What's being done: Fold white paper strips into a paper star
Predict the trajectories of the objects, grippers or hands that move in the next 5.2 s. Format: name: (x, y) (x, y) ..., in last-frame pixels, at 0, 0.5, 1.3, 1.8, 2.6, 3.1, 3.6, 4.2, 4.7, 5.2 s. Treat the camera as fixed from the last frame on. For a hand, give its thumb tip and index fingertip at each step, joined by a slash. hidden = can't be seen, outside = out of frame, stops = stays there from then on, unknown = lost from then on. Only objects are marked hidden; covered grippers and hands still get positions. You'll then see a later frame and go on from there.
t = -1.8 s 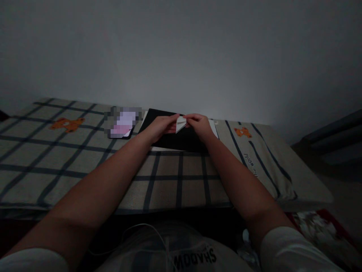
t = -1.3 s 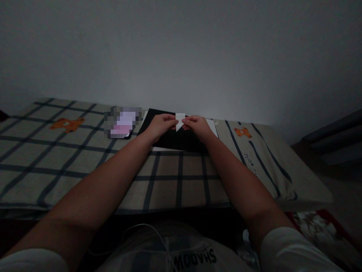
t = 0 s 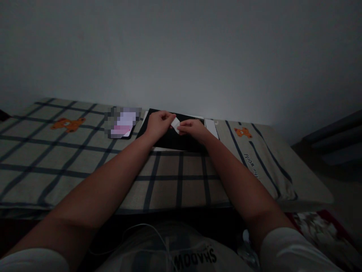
folded white paper pinwheel: (176, 125) (175, 123) (180, 121) (182, 118) (181, 123) (183, 124) (184, 129) (179, 120) (183, 125) (180, 123)
left hand: (175, 115)/(174, 120) (173, 113)/(172, 118) (177, 114)/(179, 112) (178, 113)/(179, 115) (179, 113)/(181, 121) (182, 117)/(181, 119) (183, 121)/(182, 121) (177, 116)/(175, 118) (183, 121)/(181, 116) (181, 120)/(179, 113)
right hand: (178, 128)/(177, 129) (179, 131)/(177, 127) (184, 120)/(182, 116) (186, 116)/(183, 113) (182, 122)/(180, 120) (182, 119)/(178, 119) (183, 119)/(179, 119) (185, 116)/(183, 116) (183, 118)/(180, 117) (183, 117)/(185, 118)

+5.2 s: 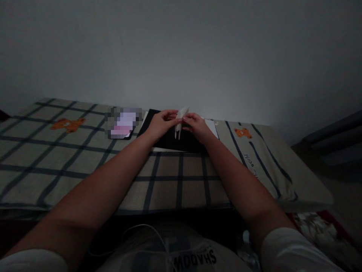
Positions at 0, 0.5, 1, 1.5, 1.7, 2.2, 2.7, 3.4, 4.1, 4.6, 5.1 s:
left hand: (181, 121)/(179, 113) (179, 119)/(175, 111) (179, 121)/(177, 117) (179, 122)/(177, 121) (179, 122)/(179, 120) (177, 121)/(178, 119) (179, 121)/(178, 118) (181, 123)/(178, 123) (181, 124)/(177, 124) stops
right hand: (184, 118)/(185, 118) (183, 121)/(186, 117) (182, 121)/(187, 120) (186, 118)/(186, 114) (186, 118)/(188, 116) (186, 119)/(188, 118) (190, 116)/(188, 117) (183, 123)/(183, 124) (182, 124)/(184, 126) (184, 123)/(182, 125) (184, 123)/(184, 122)

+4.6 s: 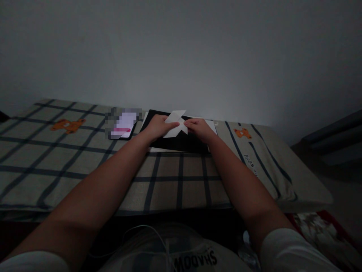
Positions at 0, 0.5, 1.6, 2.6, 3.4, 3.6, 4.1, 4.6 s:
left hand: (179, 124)/(176, 124) (178, 124)/(175, 125) (176, 121)/(173, 114) (175, 113)/(177, 117) (178, 120)/(177, 119) (177, 120)/(176, 119) (174, 119)/(174, 119) (177, 120)/(176, 118)
right hand: (184, 123)/(182, 126) (184, 123)/(184, 123) (187, 121)/(187, 121) (187, 118)/(190, 116) (185, 120)/(188, 115) (184, 120)/(186, 118) (185, 122)/(184, 120) (186, 120)/(183, 121)

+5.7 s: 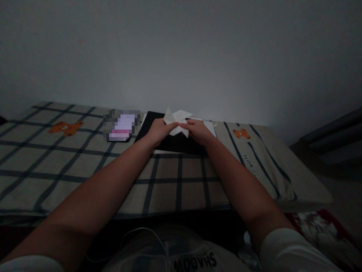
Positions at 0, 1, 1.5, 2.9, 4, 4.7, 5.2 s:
folded white paper pinwheel: (178, 122) (176, 120) (179, 121) (182, 119) (188, 115) (237, 131) (236, 129)
left hand: (180, 124)/(177, 122) (176, 121)/(175, 122) (172, 121)/(170, 123) (176, 121)/(173, 122) (177, 114)/(178, 118) (227, 135)/(225, 129) (224, 135)/(225, 134)
right hand: (179, 125)/(179, 126) (184, 124)/(184, 125) (187, 122)/(186, 121) (187, 119)/(186, 120) (198, 118)/(196, 118) unknown

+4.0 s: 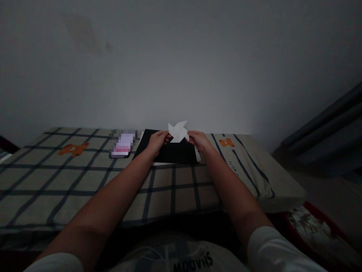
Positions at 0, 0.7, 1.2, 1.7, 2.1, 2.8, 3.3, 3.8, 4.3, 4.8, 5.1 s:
folded white paper pinwheel: (178, 131) (220, 141) stops
left hand: (170, 132)/(171, 134) (213, 145)/(212, 140) (210, 145)/(211, 145) (203, 147)/(204, 147) (179, 154)/(180, 149) (163, 168)/(167, 164) (161, 166)/(162, 160) (159, 164)/(163, 162) (160, 167)/(164, 164) (159, 167)/(165, 162) (153, 157)/(160, 150)

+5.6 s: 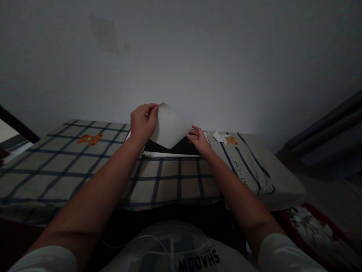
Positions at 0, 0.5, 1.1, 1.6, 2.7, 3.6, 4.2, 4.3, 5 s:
white paper sheet: (170, 126) (175, 129) (175, 133) (176, 132) (178, 126) (172, 124) (175, 126) (175, 127) (171, 122)
left hand: (157, 109)/(158, 108) (157, 116)/(157, 117) (157, 124)/(158, 124) (159, 124)/(158, 123) (158, 123)/(156, 121) (167, 125)/(171, 126) (168, 126)/(171, 126) (168, 125)/(171, 126) (162, 122)/(163, 122)
right hand: (187, 135)/(191, 127) (192, 122)/(192, 124) (192, 128)/(192, 129) (193, 127)/(193, 127) (196, 125)/(197, 125) (178, 142)/(176, 142) (178, 137)/(177, 137) (178, 136)/(178, 137) (181, 137)/(182, 136)

